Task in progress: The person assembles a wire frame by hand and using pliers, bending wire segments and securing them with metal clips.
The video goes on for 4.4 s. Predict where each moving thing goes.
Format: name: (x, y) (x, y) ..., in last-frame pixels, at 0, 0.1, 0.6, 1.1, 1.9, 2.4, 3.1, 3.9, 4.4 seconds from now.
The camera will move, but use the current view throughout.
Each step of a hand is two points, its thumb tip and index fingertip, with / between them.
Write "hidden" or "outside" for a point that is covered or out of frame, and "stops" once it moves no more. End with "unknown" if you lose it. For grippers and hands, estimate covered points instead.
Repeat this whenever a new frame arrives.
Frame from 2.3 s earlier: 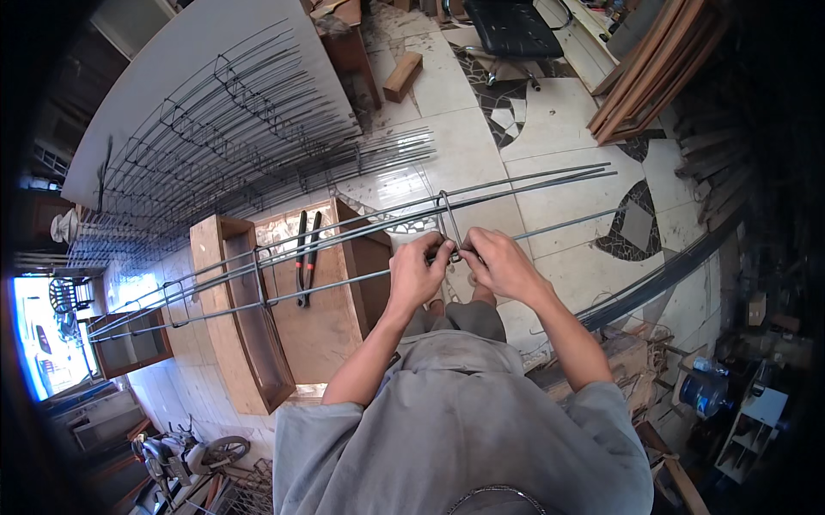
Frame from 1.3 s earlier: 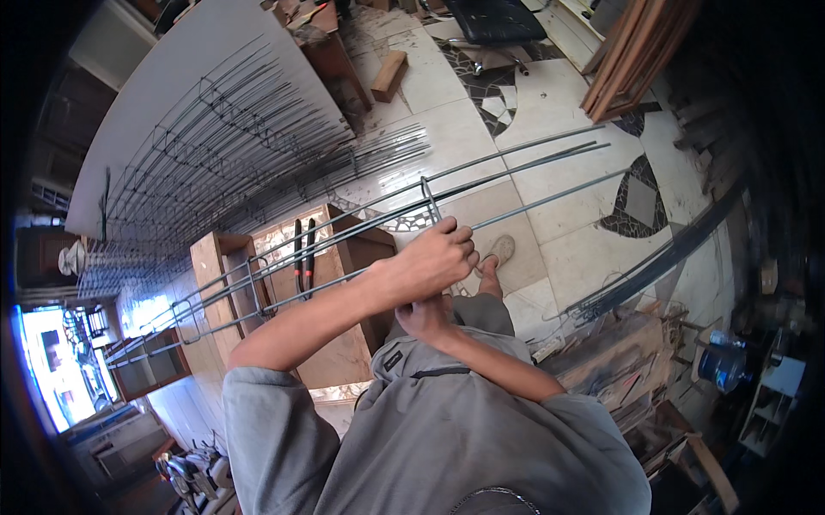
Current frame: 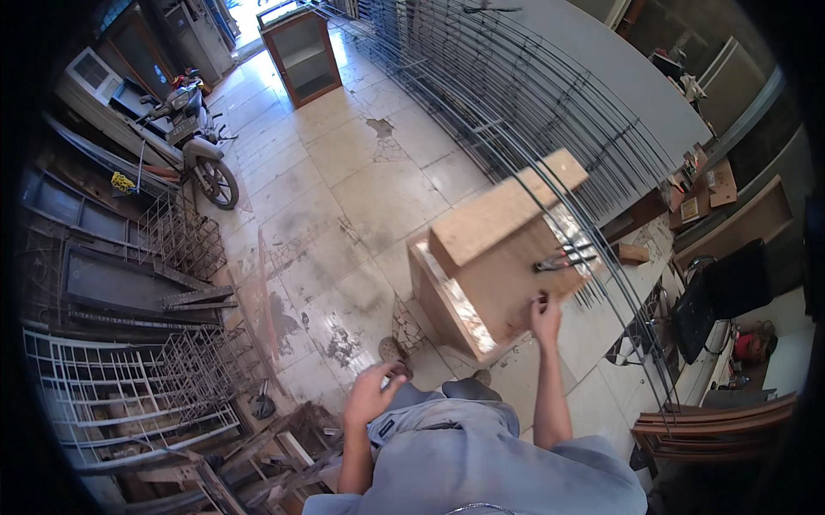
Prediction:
pliers with black and orange handles: (562, 261) (562, 261) (585, 276) hidden hidden (308, 86) (268, 31) (280, 9) (277, 10)
left hand: (404, 379)/(400, 367) (388, 370)/(384, 360) (299, 276)/(298, 270) (301, 185)/(303, 184) (277, 114)/(279, 118) (266, 87)/(269, 92) (237, 68)/(240, 71) (245, 30)/(248, 32) outside
right hand: (534, 299)/(543, 293) (560, 273)/(581, 274) (562, 281)/(579, 283) (531, 307)/(538, 323) (346, 171)/(354, 178) (305, 91)/(314, 92) (264, 35)/(272, 32) (278, 10)/(285, 6) outside

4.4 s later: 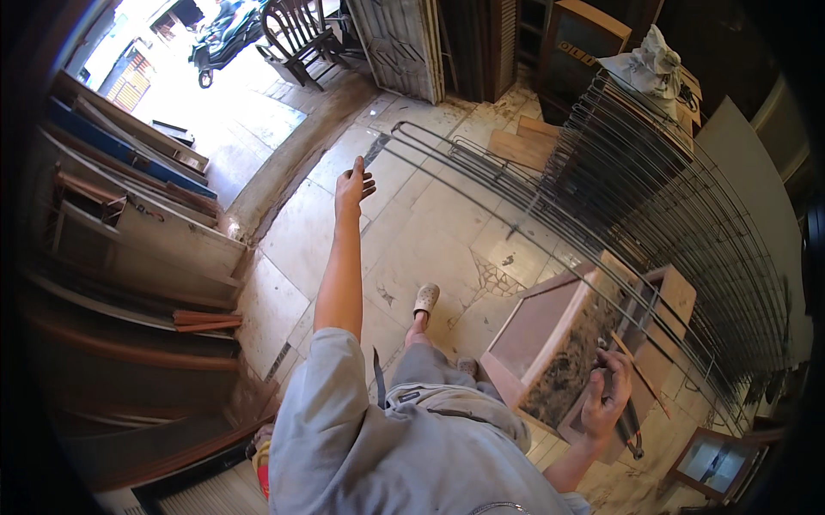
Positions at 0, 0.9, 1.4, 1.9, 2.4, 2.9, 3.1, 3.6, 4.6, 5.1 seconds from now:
long steel rod frame with stirrups: (670, 335) (595, 234) (597, 259) (639, 297) (638, 282) (586, 240) (588, 236) (589, 237) (598, 250) (604, 250)
left hand: (359, 157)/(365, 170) (391, 154)/(399, 159) (380, 161)/(387, 166) (370, 151)/(383, 155) (373, 144)/(387, 149) (375, 160)/(395, 162) (380, 155)/(396, 158) (393, 139)/(389, 151) (382, 146)/(394, 154) (390, 151)/(397, 160)
right hand: (598, 369)/(602, 353) (537, 207)/(543, 207) (530, 214)/(537, 217) (522, 205)/(530, 210) (523, 205)/(532, 211) (535, 209)/(543, 213) stops

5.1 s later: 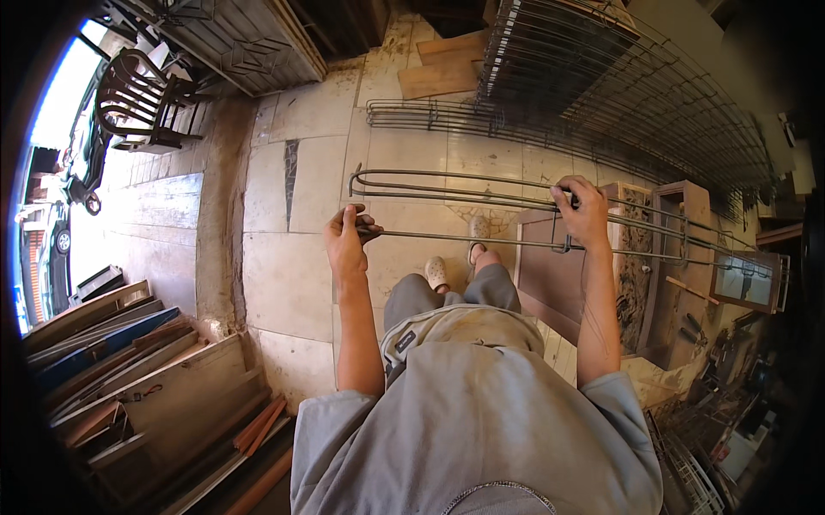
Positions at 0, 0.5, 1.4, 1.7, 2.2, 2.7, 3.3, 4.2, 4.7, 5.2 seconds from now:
pliers with black and orange handles: (692, 330) (692, 330) (692, 330) (692, 330) (692, 330) (685, 335) (678, 362) (598, 303) (609, 288) (608, 279)
long steel rod frame with stirrups: (657, 232) (657, 230) (653, 234) (671, 235) (684, 241) (665, 239) (668, 234) (662, 221) (659, 219) (648, 220)
left hand: (348, 203)/(361, 206) (338, 205)/(353, 203) (334, 201)/(359, 205) (336, 196)/(347, 201) (327, 200)/(339, 200) (341, 229)/(357, 218) (531, 247)/(527, 250) (560, 244)/(562, 248) (562, 247)/(562, 249) (564, 250)/(567, 251)
right hand: (553, 190)/(560, 187) (551, 189)/(558, 188) (554, 191)/(560, 188) (588, 199)/(596, 190) (682, 343)/(686, 344) (692, 324)/(694, 343) (689, 361)/(693, 342) (583, 353)/(593, 318) (602, 343)/(611, 307) (615, 326)/(615, 290)

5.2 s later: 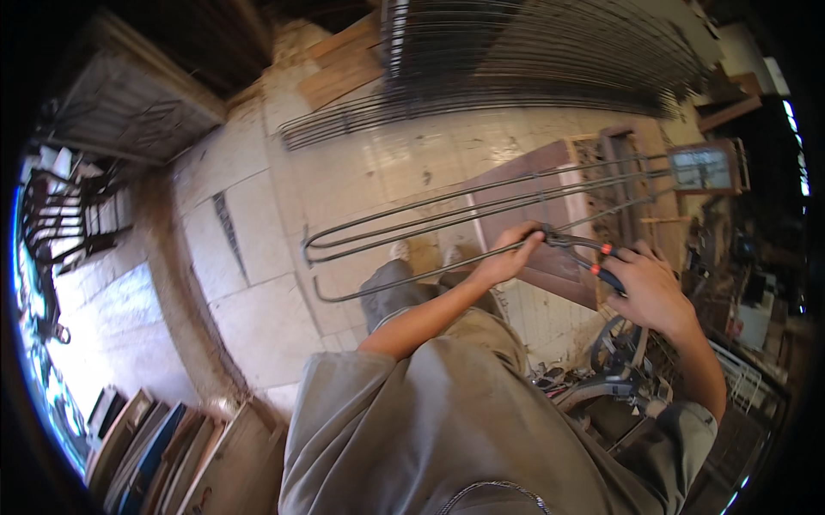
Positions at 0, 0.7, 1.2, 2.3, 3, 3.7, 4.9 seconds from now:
left hand: (541, 235)/(542, 232) (297, 266)/(308, 266) (304, 262)/(309, 262) (299, 264)/(312, 265) (299, 263)/(310, 262) (296, 264)/(308, 261) (302, 268)/(313, 265)
right hand: (615, 298)/(605, 264) (628, 285)/(618, 260) (615, 298)/(617, 272) (631, 264)/(626, 286) (642, 289)/(640, 244) (633, 267)/(636, 253) (638, 260)/(640, 257)

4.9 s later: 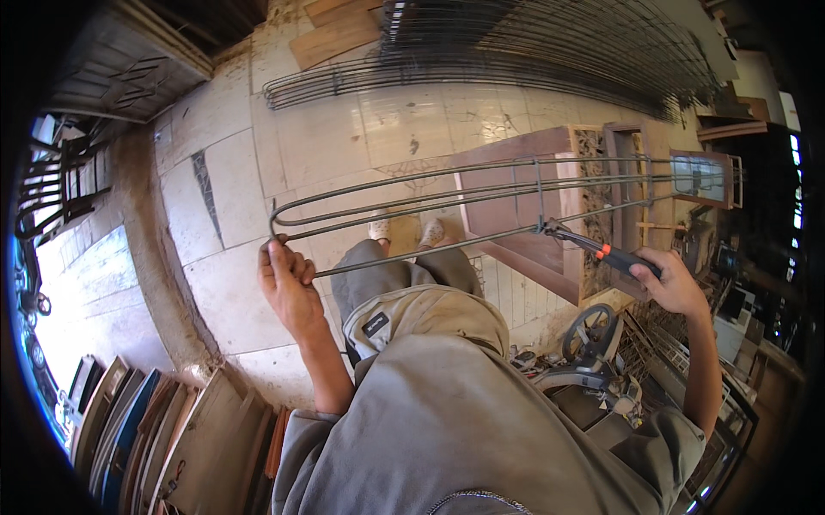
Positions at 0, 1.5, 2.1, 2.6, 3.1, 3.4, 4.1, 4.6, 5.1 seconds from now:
pliers with black and orange handles: (601, 250) (599, 244) (595, 254) (595, 250) (595, 244) (596, 257) (587, 270) stops
right hand: (633, 271)/(634, 267) (631, 276)/(638, 240) (623, 296)/(631, 279) (622, 286)/(635, 275) (624, 277)/(636, 264) (624, 291)/(631, 267) (601, 318)/(622, 281) (622, 297)/(642, 264) (611, 299)/(625, 291)

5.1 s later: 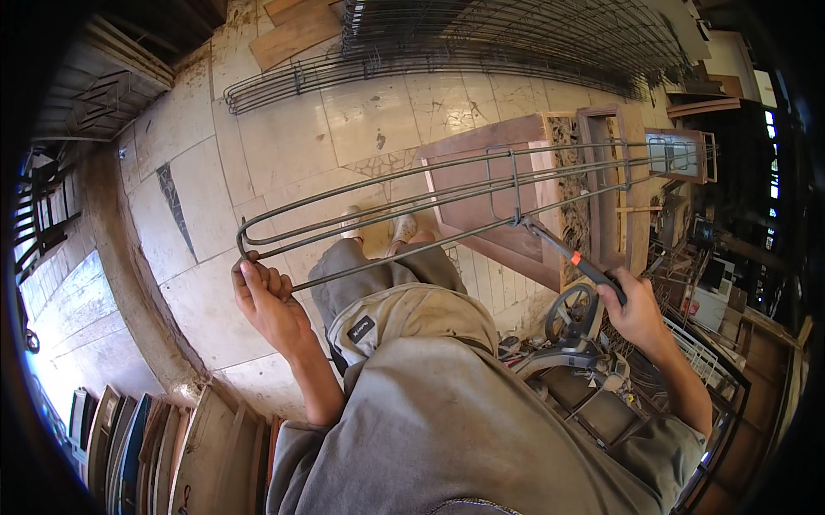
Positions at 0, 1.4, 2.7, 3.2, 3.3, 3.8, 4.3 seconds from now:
pliers with black and orange handles: (574, 257) (620, 285) (637, 260) stops
long steel rod frame with stirrups: (603, 167) (620, 154) stops
thin wooden stick: (639, 209) (639, 209) (620, 204) (622, 230) (616, 232) hidden hidden
left hand: (242, 262)/(253, 255) (495, 299)/(493, 308) (573, 262)/(567, 247) (576, 228)/(574, 213) (590, 227)/(591, 213) (608, 195)/(598, 180) (610, 188)/(597, 183)
right hand: (596, 290)/(609, 279) (614, 311)/(601, 308) (648, 215)/(648, 206) (624, 255)/(625, 250) (609, 253)/(609, 246) (679, 254)/(669, 248) (594, 225)/(585, 224)

